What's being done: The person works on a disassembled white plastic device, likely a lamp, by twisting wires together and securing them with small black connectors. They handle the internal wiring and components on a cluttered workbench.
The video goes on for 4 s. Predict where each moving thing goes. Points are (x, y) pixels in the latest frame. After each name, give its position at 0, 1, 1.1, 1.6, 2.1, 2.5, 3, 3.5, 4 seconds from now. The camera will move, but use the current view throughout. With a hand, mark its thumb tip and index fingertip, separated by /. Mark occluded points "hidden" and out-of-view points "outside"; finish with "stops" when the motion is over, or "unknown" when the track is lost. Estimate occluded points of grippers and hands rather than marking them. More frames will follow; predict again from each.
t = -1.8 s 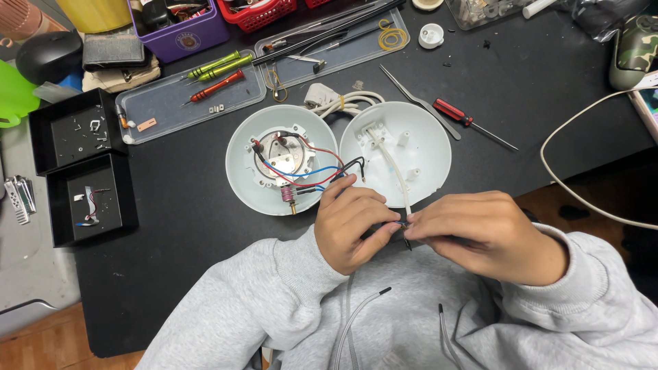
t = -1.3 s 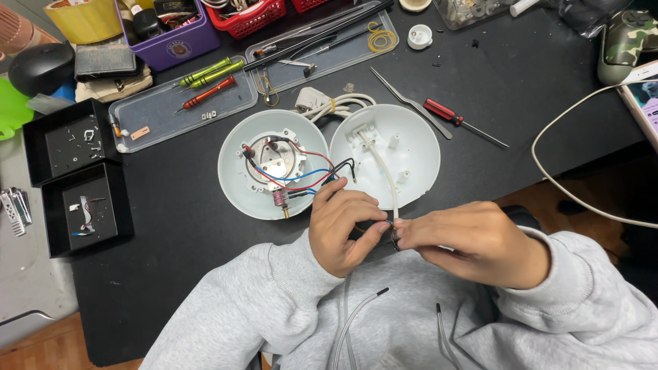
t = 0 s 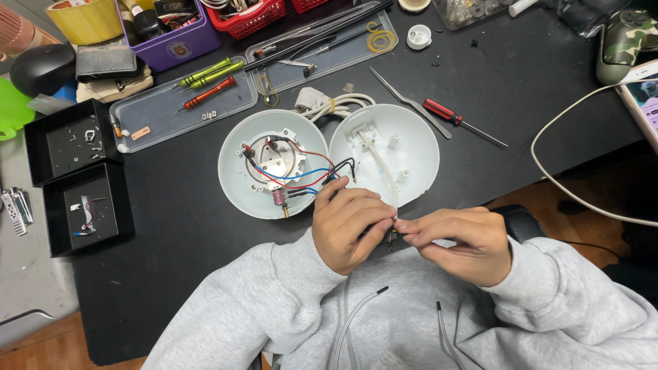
right hand: (410, 237)/(413, 245) (409, 231)/(418, 234) (410, 228)/(421, 231) (411, 226)/(424, 229) (414, 219)/(425, 222) (411, 220)/(411, 222) (404, 219)/(400, 223) (403, 225)/(397, 230) (400, 222)/(389, 226)

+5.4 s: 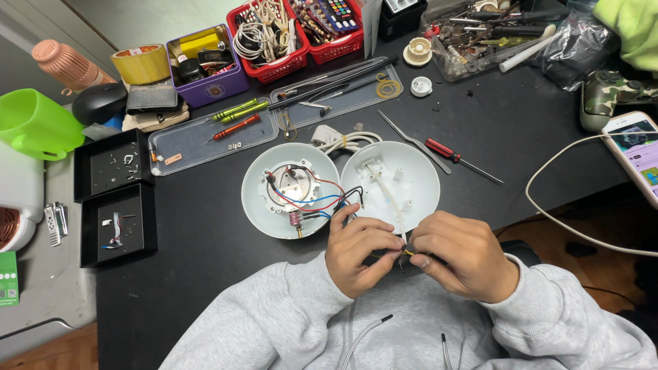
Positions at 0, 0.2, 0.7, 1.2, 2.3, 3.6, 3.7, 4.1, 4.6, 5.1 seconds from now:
left hand: (401, 248)/(398, 249) (400, 249)/(398, 250) (398, 250)/(396, 251) (399, 249)/(396, 252) (393, 247)/(396, 251) (393, 247)/(397, 250) (393, 246)/(397, 249) (393, 247)/(397, 249) (395, 246)/(397, 247) (407, 265)/(414, 262)
right hand: (410, 254)/(409, 257) (412, 253)/(420, 263) (412, 230)/(409, 234) (421, 221)/(415, 221) (462, 87)/(451, 86) (450, 89)/(449, 83) (449, 89)/(450, 83) (452, 89)/(447, 78) (456, 87)/(449, 76) (460, 96)/(462, 90)

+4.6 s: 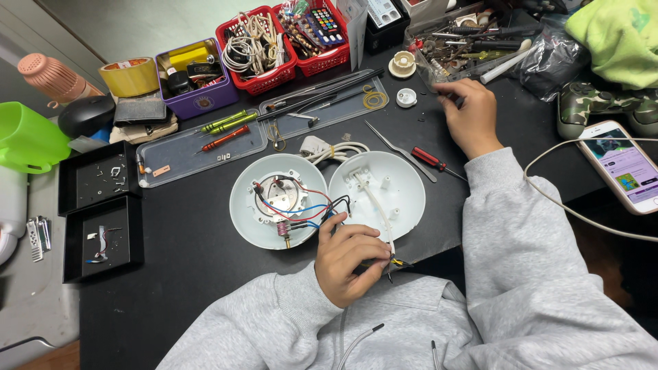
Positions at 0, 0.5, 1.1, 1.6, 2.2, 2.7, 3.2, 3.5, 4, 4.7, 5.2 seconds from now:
small black tube connector: hidden hidden hidden (439, 249) (437, 238) (432, 236) (431, 234) (430, 231) (427, 233) (425, 225) (423, 224)
left hand: (384, 255)/(386, 256) (395, 274)/(402, 270) (440, 230)/(441, 245) (434, 243)/(417, 263) (422, 235)/(415, 239) (423, 234)/(418, 235) (422, 231)/(417, 232) (424, 232)/(418, 231) (424, 233)/(416, 234) (416, 227)/(415, 229) (413, 227)/(415, 227)
right hand: (441, 99)/(434, 88) (444, 107)/(445, 102) (444, 243)/(438, 238) (440, 254)/(439, 243) (446, 235)/(449, 231) (433, 235)/(442, 228) (438, 238)/(442, 229) (436, 232)/(442, 225) (431, 233)/(438, 228) (424, 224)/(434, 221) (424, 232)/(431, 218)

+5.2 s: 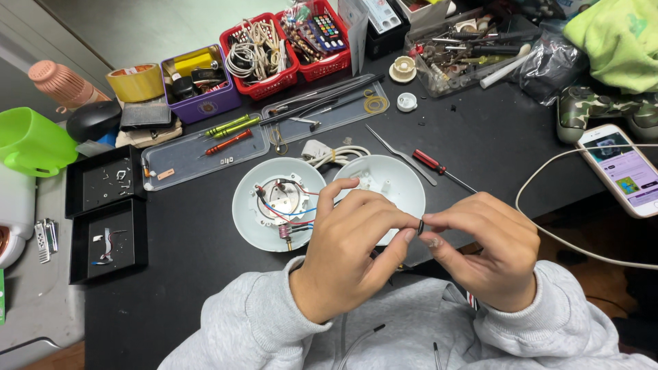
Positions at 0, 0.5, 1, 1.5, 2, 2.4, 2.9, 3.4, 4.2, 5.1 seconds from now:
left hand: (411, 228)/(413, 229) (412, 223)/(414, 224) (409, 227)/(412, 223) (408, 224)/(404, 229) (422, 229)/(411, 235) (416, 232)/(411, 230) (415, 229)/(414, 229) (424, 234)/(418, 232) (417, 235)/(413, 236) (412, 240)/(416, 245)
right hand: (422, 233)/(429, 220) (424, 230)/(423, 223) (426, 232)/(421, 227) (424, 232)/(428, 230) (435, 231)/(438, 235) (429, 237)/(437, 230) (430, 234)/(436, 228) (437, 235)/(442, 229) (430, 240)/(433, 236) (436, 244)/(436, 243)

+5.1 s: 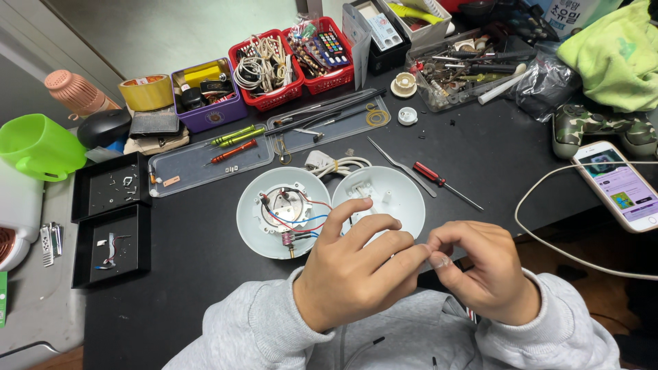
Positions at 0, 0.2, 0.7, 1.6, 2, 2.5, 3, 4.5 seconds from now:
left hand: (412, 249)/(415, 254) (422, 256)/(413, 249) (412, 251)/(402, 252) (412, 247)/(394, 260) (405, 245)/(392, 264) (410, 245)/(396, 258) (352, 227)/(362, 252) (409, 237)/(393, 225)
right hand: (435, 254)/(435, 253) (432, 253)/(432, 250) (427, 258)/(424, 251) (420, 252)/(422, 249) (420, 251)/(421, 247) (416, 259)/(414, 249) (462, 150)/(463, 148) (416, 217)/(414, 220)

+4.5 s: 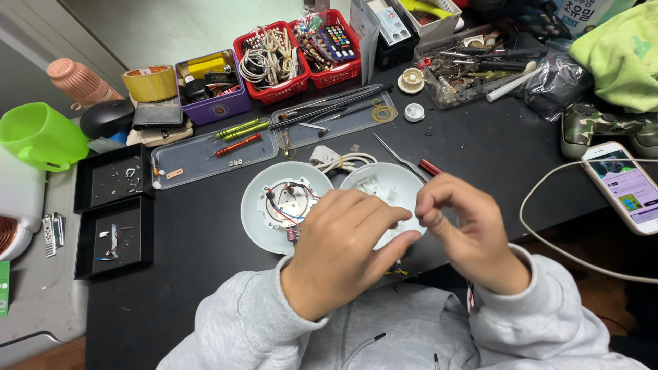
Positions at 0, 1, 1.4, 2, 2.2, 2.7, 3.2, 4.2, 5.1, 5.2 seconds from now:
small black tube connector: hidden (426, 246) (426, 240) (424, 238) (425, 236) (424, 235) (422, 233) (426, 245) (431, 239) (430, 240)
left hand: (418, 232)/(402, 220) (423, 250)/(414, 248) (421, 243)/(404, 244) (430, 245)/(415, 242) (421, 237)/(417, 237) (412, 239)/(409, 241) (410, 233)/(407, 241) (418, 246)/(416, 251) (426, 239)/(423, 234) (427, 242)/(424, 234)
right hand: (425, 213)/(423, 216) (434, 237)/(430, 246) (435, 234)/(433, 250) (436, 233)/(430, 239) (437, 233)/(430, 239) (437, 229)/(431, 237) (431, 242)/(435, 225) (439, 245)/(428, 250) (443, 240)/(432, 244) (442, 240)/(429, 244)

